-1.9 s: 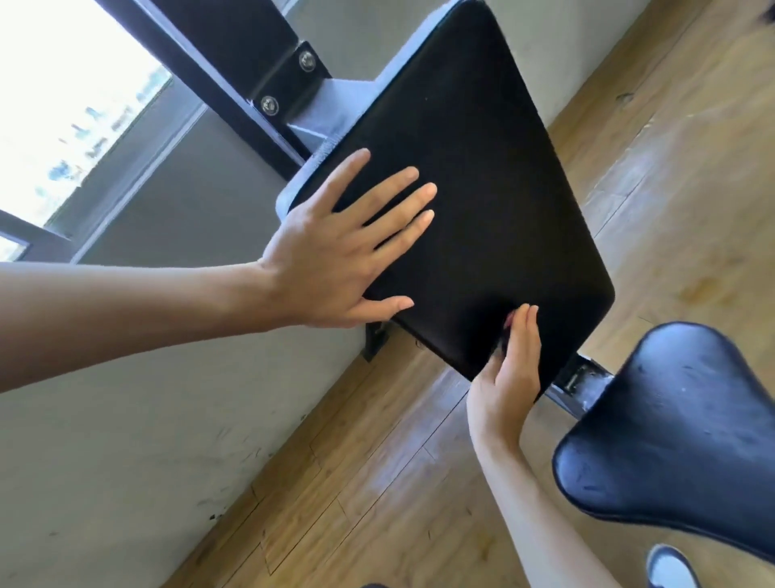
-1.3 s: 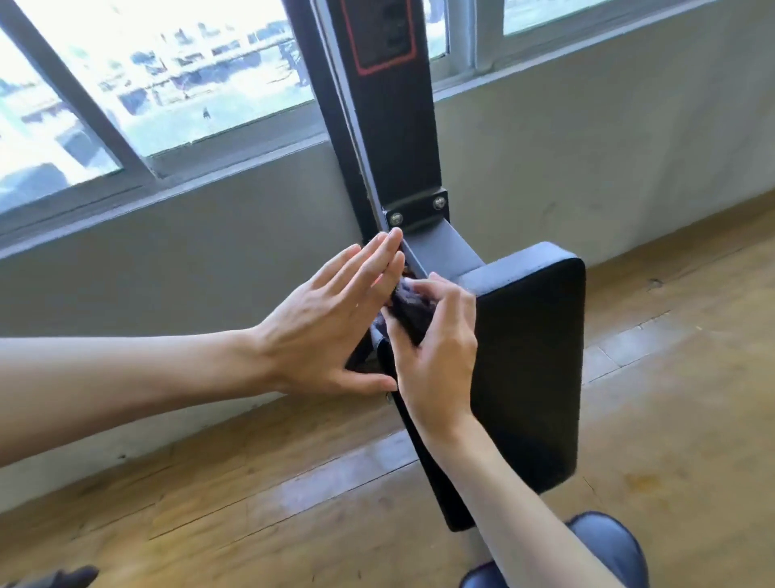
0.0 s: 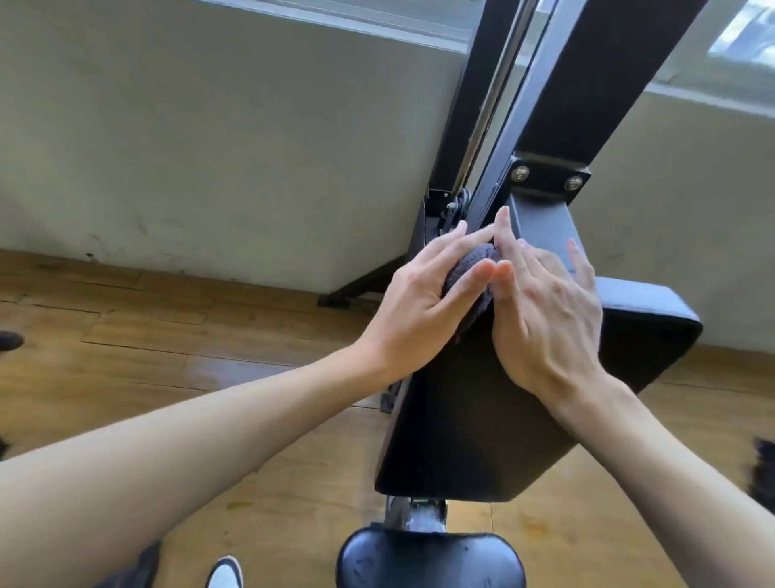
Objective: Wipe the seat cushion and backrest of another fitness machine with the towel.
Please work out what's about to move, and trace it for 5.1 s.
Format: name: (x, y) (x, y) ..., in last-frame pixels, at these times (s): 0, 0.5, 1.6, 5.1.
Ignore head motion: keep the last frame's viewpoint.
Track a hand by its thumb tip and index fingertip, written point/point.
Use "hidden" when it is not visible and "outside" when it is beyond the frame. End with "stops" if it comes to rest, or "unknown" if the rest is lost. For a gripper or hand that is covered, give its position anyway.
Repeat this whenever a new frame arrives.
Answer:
red and dark gray towel: (473, 279) (442, 320) (449, 351) hidden
left hand: (490, 264)/(492, 227) (423, 289)/(435, 256) (409, 267)/(434, 278) unknown
right hand: (502, 253)/(508, 206) (454, 253)/(458, 224) (463, 253)/(454, 230) unknown

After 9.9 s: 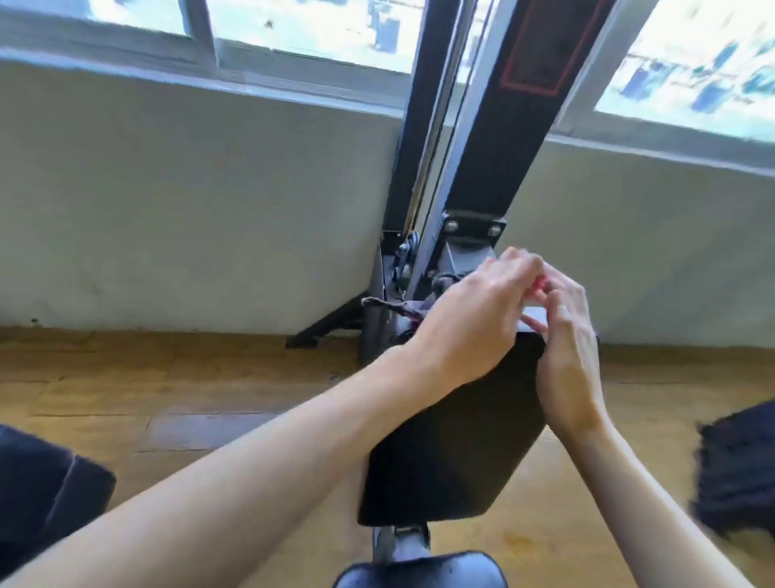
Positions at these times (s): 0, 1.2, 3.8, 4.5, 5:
red and dark gray towel: (446, 289) (581, 335) (583, 328) (559, 356) (499, 507)
left hand: (512, 292)/(531, 274) (583, 328)/(571, 277) (702, 336)/(569, 316) unknown
right hand: (559, 292)/(527, 267) (621, 314)/(601, 309) (594, 336)/(562, 320) (569, 368)/(539, 362) (499, 453)/(490, 452)

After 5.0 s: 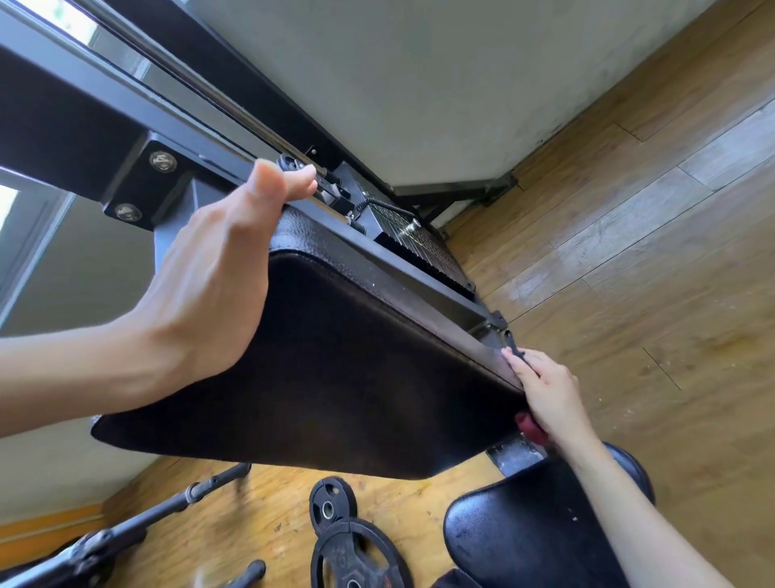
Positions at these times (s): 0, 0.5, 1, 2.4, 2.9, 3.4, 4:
red and dark gray towel: (529, 424) (500, 406) (499, 384) (541, 428) (371, 255) (216, 180) outside
left hand: (240, 167)/(326, 170) (231, 172)/(325, 170) (238, 157)/(330, 176) (249, 166)/(331, 175) (261, 158)/(300, 114) (86, 132)/(170, 112) outside
right hand: (506, 352)/(496, 357) (490, 339)/(471, 335) (471, 314)/(454, 321) (525, 368)/(513, 374) (371, 217)/(355, 238) outside outside

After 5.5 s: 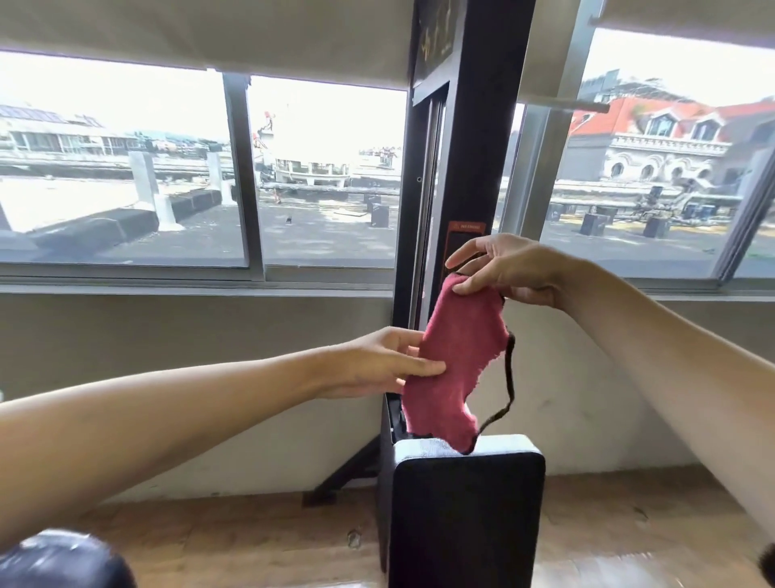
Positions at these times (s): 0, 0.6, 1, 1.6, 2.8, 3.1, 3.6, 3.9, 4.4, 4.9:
red and dark gray towel: (454, 361) (353, 371) (217, 427) (32, 485) outside outside outside outside outside outside
left hand: (443, 367)/(456, 359) (363, 327)/(370, 339) (236, 382)/(189, 374) outside/(12, 448) (51, 427)/outside (32, 443)/outside (33, 449)/outside (45, 441)/(4, 371) (41, 446)/(1, 375) (44, 452)/(4, 374)
right hand: (456, 295)/(446, 270) (353, 369)/(349, 355) (223, 394)/(207, 399) (28, 492)/outside outside outside outside outside (6, 580)/outside outside

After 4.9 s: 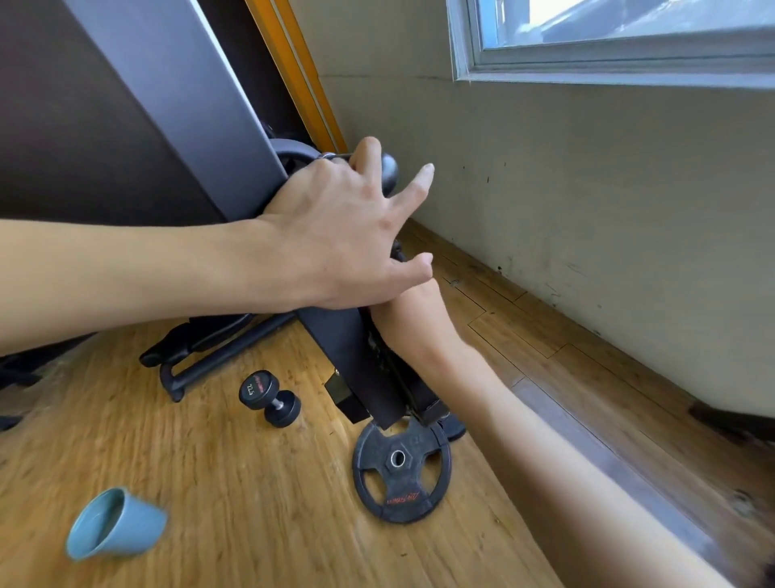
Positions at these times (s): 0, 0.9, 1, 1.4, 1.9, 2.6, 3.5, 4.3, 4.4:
red and dark gray towel: (389, 331) (363, 313) (360, 311) (435, 389) (410, 368) (400, 366) (433, 376) (351, 307) (348, 297)
left hand: (440, 245)/(437, 146) (440, 257)/(418, 141) (446, 261)/(421, 142) (444, 255)/(423, 151) (424, 247)/(409, 150) (411, 240)/(396, 150) (412, 246)/(400, 155) (410, 231)/(397, 139) (409, 234)/(398, 134)
right hand: (369, 283)/(367, 273) (359, 276)/(350, 268) (376, 292)/(363, 291) (442, 386)/(457, 347) (414, 363)/(415, 335) (400, 371)/(403, 342) (442, 376)/(456, 353) (368, 284)/(358, 285) (349, 260)/(353, 254)

